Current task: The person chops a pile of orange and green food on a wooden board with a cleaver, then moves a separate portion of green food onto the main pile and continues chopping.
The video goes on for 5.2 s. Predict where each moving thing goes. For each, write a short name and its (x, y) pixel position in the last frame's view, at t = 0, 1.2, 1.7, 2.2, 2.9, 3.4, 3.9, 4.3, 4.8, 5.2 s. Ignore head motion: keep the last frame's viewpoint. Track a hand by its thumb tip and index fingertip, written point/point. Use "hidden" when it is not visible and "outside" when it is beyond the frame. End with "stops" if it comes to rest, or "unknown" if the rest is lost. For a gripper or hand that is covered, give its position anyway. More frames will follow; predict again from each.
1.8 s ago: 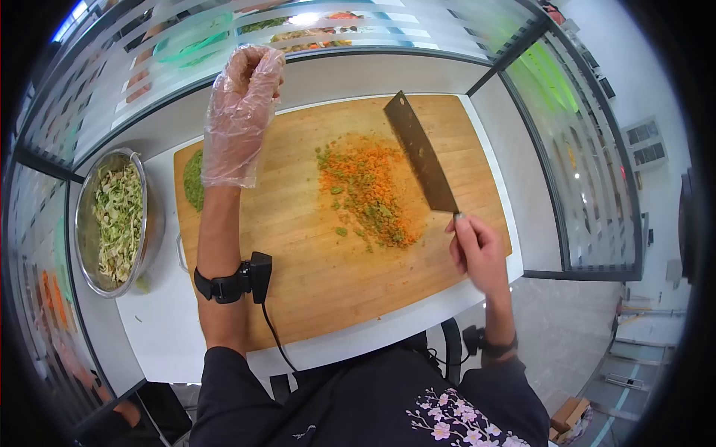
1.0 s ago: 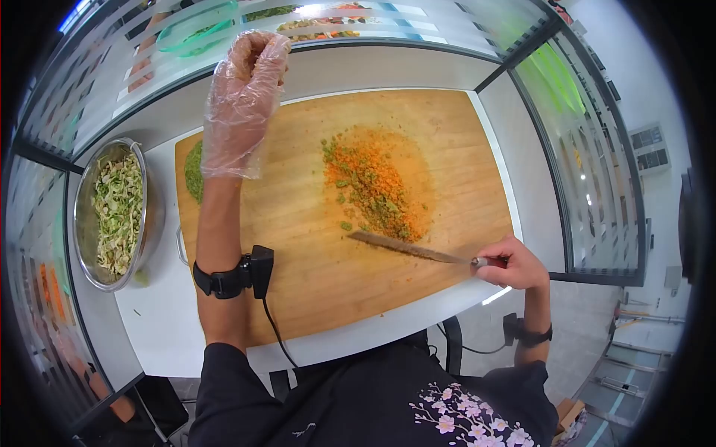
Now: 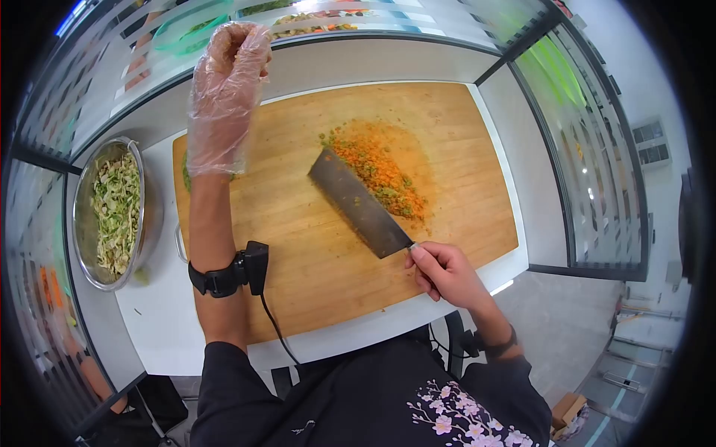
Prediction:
cleaver with red-brown handle: (365, 209) (409, 166) (480, 179) (332, 169) (277, 189) (258, 190) (270, 191) (382, 201) (426, 209) (416, 212)
scoop of minced green vegetable: (189, 166) (189, 166) (189, 166) (189, 166) (189, 166) (231, 157) (236, 155) (344, 155) (381, 181) hidden
left hand: (265, 35)/(268, 40) (230, 31)/(234, 33) (219, 105)/(215, 107) (205, 125)/(205, 122) (197, 128)/(210, 125) (204, 129)/(215, 123) (196, 132)/(212, 123) (201, 134)/(214, 127) stops
right hand: (413, 251)/(410, 270) (422, 260)/(409, 255) (482, 239)/(468, 240) (365, 215)/(348, 238) (301, 231)/(290, 252) (276, 223)/(269, 249) (298, 232)/(285, 256) (416, 256)/(399, 276) (451, 270)/(459, 259) (446, 270)/(454, 256)

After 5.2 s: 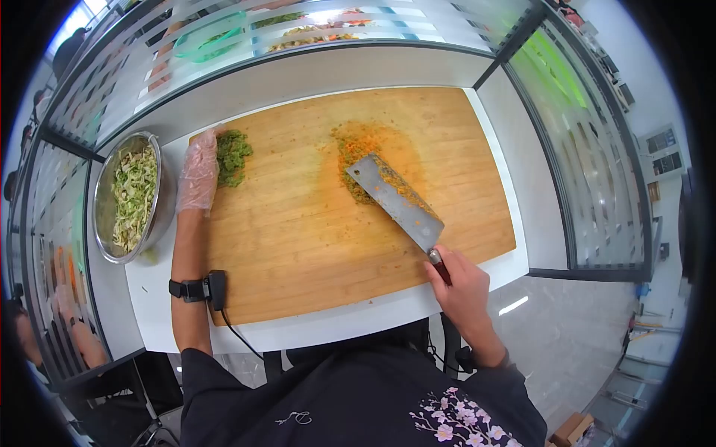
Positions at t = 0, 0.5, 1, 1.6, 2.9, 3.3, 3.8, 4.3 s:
cleaver with red-brown handle: (399, 206) (400, 203) (427, 186) (386, 196) (418, 194) (432, 204) (436, 192) (408, 172)
left hand: (212, 132)/(222, 131) (209, 132)/(221, 131) (209, 134)/(221, 132) (227, 134)/(222, 126) (393, 179)/(370, 119) (400, 172)/(381, 115) (357, 148)/(354, 129) (322, 133)/(326, 129)
right hand: (429, 264)/(437, 250) (425, 264)/(434, 251) (443, 257)/(435, 252) (404, 259)/(412, 245) (456, 251)/(432, 256) (468, 264)/(442, 269) (471, 254)/(451, 256) (445, 225)/(427, 235)

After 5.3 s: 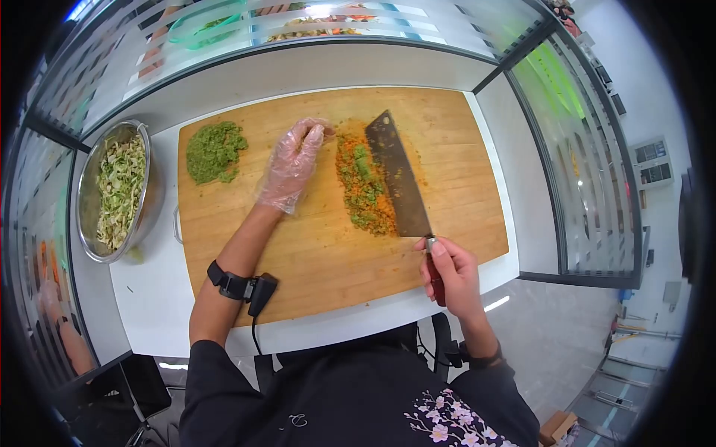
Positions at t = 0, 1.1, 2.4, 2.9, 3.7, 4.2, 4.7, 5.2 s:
cleaver with red-brown handle: (401, 179) (385, 192) (433, 184) (369, 189) (401, 188) (369, 191) (395, 181) (410, 184)
left hand: (320, 129)/(329, 131) (298, 120)/(315, 121) (302, 121)/(318, 123) (297, 119)/(317, 122) (296, 119)/(316, 122) (284, 117)/(308, 120) stops
right hand: (436, 243)/(415, 249) (421, 252)/(405, 258) (455, 236)/(439, 242) (408, 247)/(392, 253) (433, 241)/(416, 249) (408, 256)/(390, 261) (422, 244)/(405, 250) (436, 245)/(418, 252)

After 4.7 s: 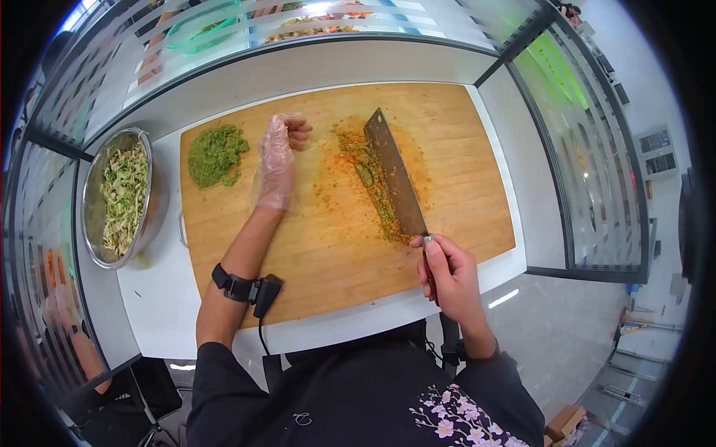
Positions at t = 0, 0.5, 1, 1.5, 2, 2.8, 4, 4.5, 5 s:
cleaver with red-brown handle: (397, 179) (412, 181) (414, 175) (380, 183) (402, 181) (399, 189) (470, 184) (479, 189) (475, 189)
handful of minced green vegetable: (218, 155) (218, 155) (218, 155) (218, 155) (218, 155) hidden (253, 170) (447, 222) (444, 198)
left hand: (275, 118)/(301, 121) (279, 117)/(303, 120) (279, 118)/(303, 121) (280, 118)/(304, 122) (280, 119)/(305, 123) (264, 130)/(260, 119) (245, 182)/(258, 167) (407, 223)/(420, 211) (399, 199)/(412, 187)
right hand: (426, 242)/(410, 248) (440, 243)/(423, 250) (441, 243)/(424, 248) (414, 247)/(399, 253) (431, 244)/(415, 252) (434, 250)/(414, 262) (489, 244)/(469, 246) stops

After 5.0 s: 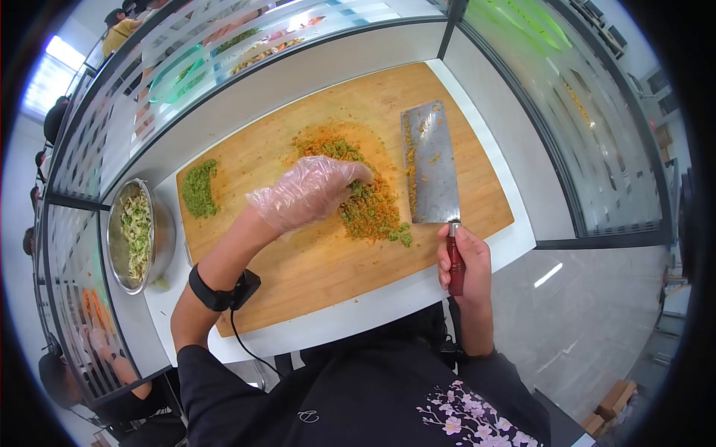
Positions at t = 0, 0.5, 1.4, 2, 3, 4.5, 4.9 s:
cleaver with red-brown handle: (431, 169) (429, 168) (448, 165) hidden (369, 187) (329, 213) (325, 186)
pile of minced orange and green vegetables: (359, 192) (359, 192) (359, 192) (359, 192) (348, 183) (331, 175) (329, 180)
handful of minced green vegetable: (358, 189) (341, 171) (334, 165) (334, 165) hidden hidden hidden
left hand: (349, 197)/(359, 182) (346, 178)/(350, 166) (398, 249)/(406, 237) (367, 215)/(369, 204) (308, 144)/(317, 133) (241, 135)/(272, 125) (244, 135)/(272, 128)

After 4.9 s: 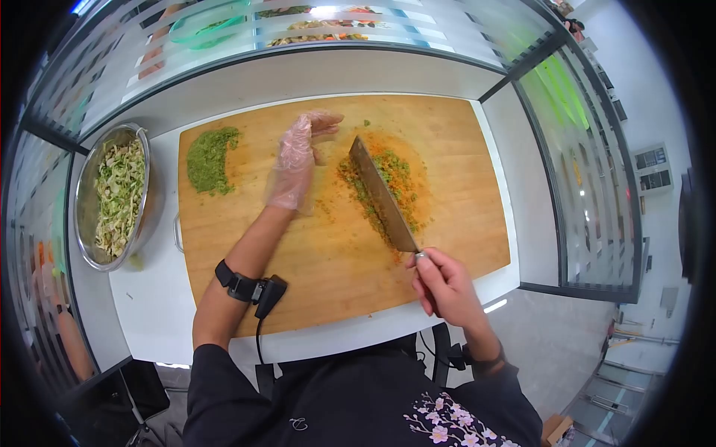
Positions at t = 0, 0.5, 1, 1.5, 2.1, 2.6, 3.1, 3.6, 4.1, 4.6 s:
cleaver with red-brown handle: (385, 199) (406, 189) (427, 181) (396, 182) (381, 195) (419, 181) (453, 180) (424, 183) (407, 199) (441, 203)
pile of minced orange and green vegetables: (383, 188) (383, 188) (383, 188) (383, 188) (383, 188) (383, 188) (383, 188) (383, 188) (383, 188) (396, 197)
left hand: (306, 114)/(334, 118) (307, 113)/(334, 118) (306, 115)/(332, 119) (307, 117)/(332, 121) (300, 114)/(326, 117) (301, 115)/(328, 120) (303, 115)/(329, 120) (301, 115)/(326, 119) (302, 116)/(328, 120) (381, 145)/(378, 140)
right hand: (423, 256)/(409, 266) (439, 248)/(424, 260) (448, 245)/(432, 256) (426, 249)/(412, 260) (417, 255)/(403, 266) (446, 245)/(430, 256) (472, 238)/(456, 248) (453, 248)/(435, 259) (440, 263)/(426, 273) (459, 259)/(444, 268)

